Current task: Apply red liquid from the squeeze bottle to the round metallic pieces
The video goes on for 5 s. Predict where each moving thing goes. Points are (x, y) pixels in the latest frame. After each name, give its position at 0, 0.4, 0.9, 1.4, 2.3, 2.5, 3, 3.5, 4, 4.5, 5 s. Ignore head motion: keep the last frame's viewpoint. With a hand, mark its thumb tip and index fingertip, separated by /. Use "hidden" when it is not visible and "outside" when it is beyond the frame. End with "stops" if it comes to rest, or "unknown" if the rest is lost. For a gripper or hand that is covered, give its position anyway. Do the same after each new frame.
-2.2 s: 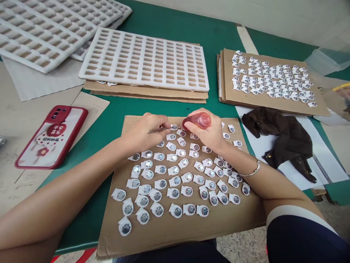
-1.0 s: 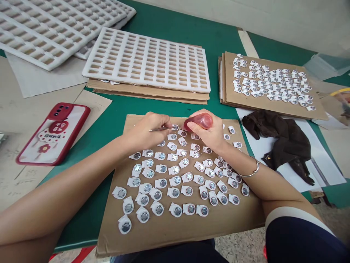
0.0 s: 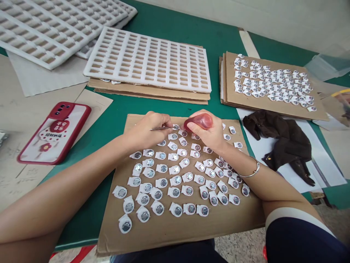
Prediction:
red squeeze bottle: (199, 122) (198, 123) (197, 123) (196, 123) (238, 81) (232, 90) (217, 101) (200, 109) (186, 120) stops
metal tweezers: (161, 129) (161, 129) (161, 129) (161, 129) (149, 131) (156, 141) (158, 143) (168, 156) (174, 158) stops
left hand: (172, 130)/(172, 131) (172, 129)/(171, 131) (173, 130)/(172, 131) (173, 130)/(172, 131) (168, 132)/(165, 133) (168, 140)/(167, 142) (167, 140)/(168, 142) (168, 150)/(171, 156) (173, 155)/(173, 158) stops
right hand: (188, 125)/(191, 121) (187, 126)/(189, 121) (186, 127)/(190, 121) (186, 128)/(189, 121) (255, 58)/(238, 73) (244, 63)/(227, 83) (219, 80)/(215, 96) (190, 104)/(192, 109) (170, 128)/(179, 121) stops

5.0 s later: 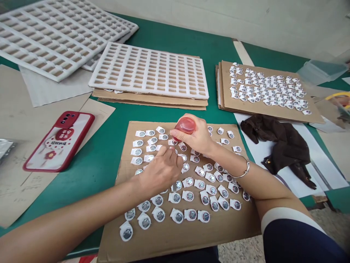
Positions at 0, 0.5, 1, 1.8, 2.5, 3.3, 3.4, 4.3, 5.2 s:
red squeeze bottle: (185, 126) (185, 126) (186, 125) (188, 126) (209, 110) (198, 136) stops
metal tweezers: (176, 163) (176, 163) (176, 162) (175, 163) (162, 147) (161, 153) (161, 153) (161, 153) (161, 150)
left hand: (174, 160)/(174, 163) (174, 160)/(174, 164) (174, 160)/(174, 162) (173, 159)/(174, 162) (169, 146)/(170, 150) stops
right hand: (170, 134)/(178, 128) (171, 133)/(178, 127) (172, 131)/(180, 126) (173, 132)/(181, 127) (198, 109)/(198, 102) (187, 139)/(191, 133) (187, 139)/(191, 133) (184, 143)/(189, 136) (186, 140)/(190, 135)

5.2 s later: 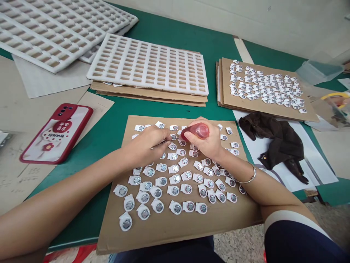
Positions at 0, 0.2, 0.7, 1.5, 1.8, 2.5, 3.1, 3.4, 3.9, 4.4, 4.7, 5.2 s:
red squeeze bottle: (196, 131) (196, 131) (196, 132) (194, 132) (194, 132) (226, 105) (216, 121) (213, 122) (203, 120) (188, 131) stops
metal tweezers: (160, 144) (161, 143) (160, 142) (159, 140) (158, 140) (146, 129) (154, 152) (156, 154) (162, 166) (170, 168) stops
left hand: (168, 142)/(168, 145) (168, 142)/(168, 145) (168, 142)/(169, 144) (169, 141)/(168, 143) (170, 140)/(168, 143) (168, 135)/(164, 137) (166, 153)/(167, 153) (165, 153)/(170, 152) (166, 159)/(168, 165) (169, 164)/(168, 169) stops
right hand: (185, 134)/(189, 129) (185, 134)/(189, 129) (185, 134)/(188, 130) (184, 135)/(187, 131) (184, 136)/(186, 131) (240, 91)/(219, 101) (211, 113)/(209, 115) (208, 114)/(208, 116) (192, 121)/(195, 120) (174, 136)/(181, 132) stops

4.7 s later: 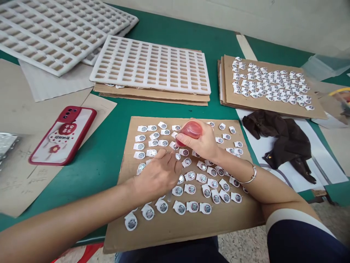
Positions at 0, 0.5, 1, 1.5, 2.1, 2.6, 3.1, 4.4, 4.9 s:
red squeeze bottle: (189, 131) (189, 132) (190, 132) (189, 132) (190, 131) (191, 130) (192, 130) (193, 131) (205, 138)
metal tweezers: (173, 169) (173, 170) (174, 170) (174, 170) (174, 170) (173, 170) (171, 166) (163, 158) (158, 142)
left hand: (173, 165)/(172, 169) (173, 165)/(172, 168) (172, 165)/(171, 169) (173, 164)/(171, 169) (172, 165)/(171, 170) (171, 165)/(172, 169) (170, 165)/(173, 168) (171, 155)/(173, 159) (170, 148)/(170, 151)
right hand: (176, 137)/(182, 132) (177, 137)/(182, 132) (177, 137)/(182, 132) (177, 136)/(183, 132) (178, 135)/(184, 132) (178, 134)/(184, 131) (179, 135)/(187, 132) (179, 138)/(186, 134) (190, 141)/(196, 136)

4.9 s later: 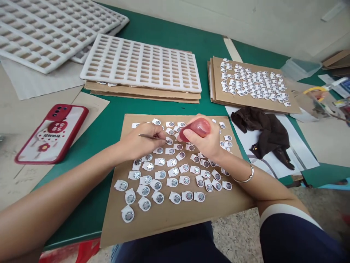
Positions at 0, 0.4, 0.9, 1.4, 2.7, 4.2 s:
red squeeze bottle: (196, 129) (191, 134) (189, 134) (189, 134) (187, 136) (232, 100)
metal tweezers: (153, 137) (153, 138) (152, 138) (151, 138) (152, 138) (91, 145)
left hand: (164, 142)/(164, 145) (164, 142)/(164, 145) (165, 142)/(164, 145) (164, 142)/(164, 146) (164, 143)/(164, 145) (128, 142)/(125, 138)
right hand: (182, 133)/(187, 128) (180, 137)/(184, 132) (179, 138)/(183, 131) (178, 139)/(183, 131) (176, 142)/(181, 133) (249, 88)/(229, 88)

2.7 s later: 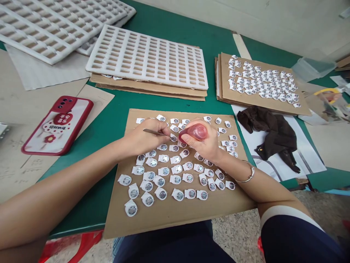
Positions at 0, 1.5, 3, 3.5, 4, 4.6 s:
red squeeze bottle: (194, 133) (243, 98) (247, 111) (252, 97) (218, 80) (216, 82)
metal tweezers: (156, 133) (96, 137) hidden (112, 145) (155, 139) (156, 139)
left hand: (169, 139)/(168, 141) (134, 136)/(130, 132) unknown
right hand: (182, 138)/(187, 130) (264, 85)/(240, 85) (257, 99)/(250, 106) (261, 84)/(260, 90) (230, 55)/(209, 78) (226, 58)/(208, 87)

